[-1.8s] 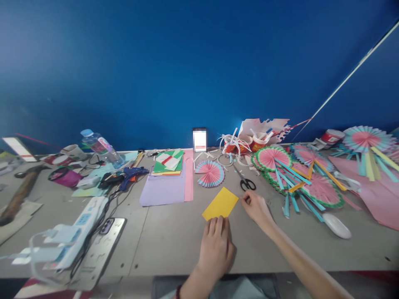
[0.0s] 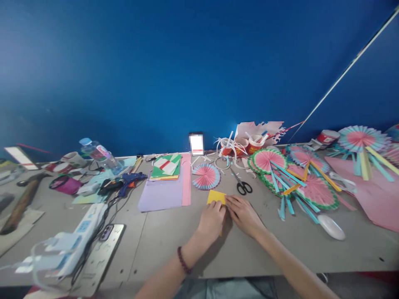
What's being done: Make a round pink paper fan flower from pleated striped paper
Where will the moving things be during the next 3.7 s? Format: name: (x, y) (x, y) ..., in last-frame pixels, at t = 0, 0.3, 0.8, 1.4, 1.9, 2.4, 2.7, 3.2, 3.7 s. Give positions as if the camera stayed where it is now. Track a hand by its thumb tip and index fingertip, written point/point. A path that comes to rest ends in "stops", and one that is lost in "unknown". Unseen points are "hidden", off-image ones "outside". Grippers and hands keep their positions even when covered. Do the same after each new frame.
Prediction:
left hand: (223, 213)/(224, 211) (223, 214)/(224, 216) (222, 217)/(224, 220) (220, 217)/(223, 219) (222, 217)/(224, 219) (221, 218)/(224, 221) (219, 222)/(222, 225) (218, 227)/(222, 231) (217, 237)/(220, 240)

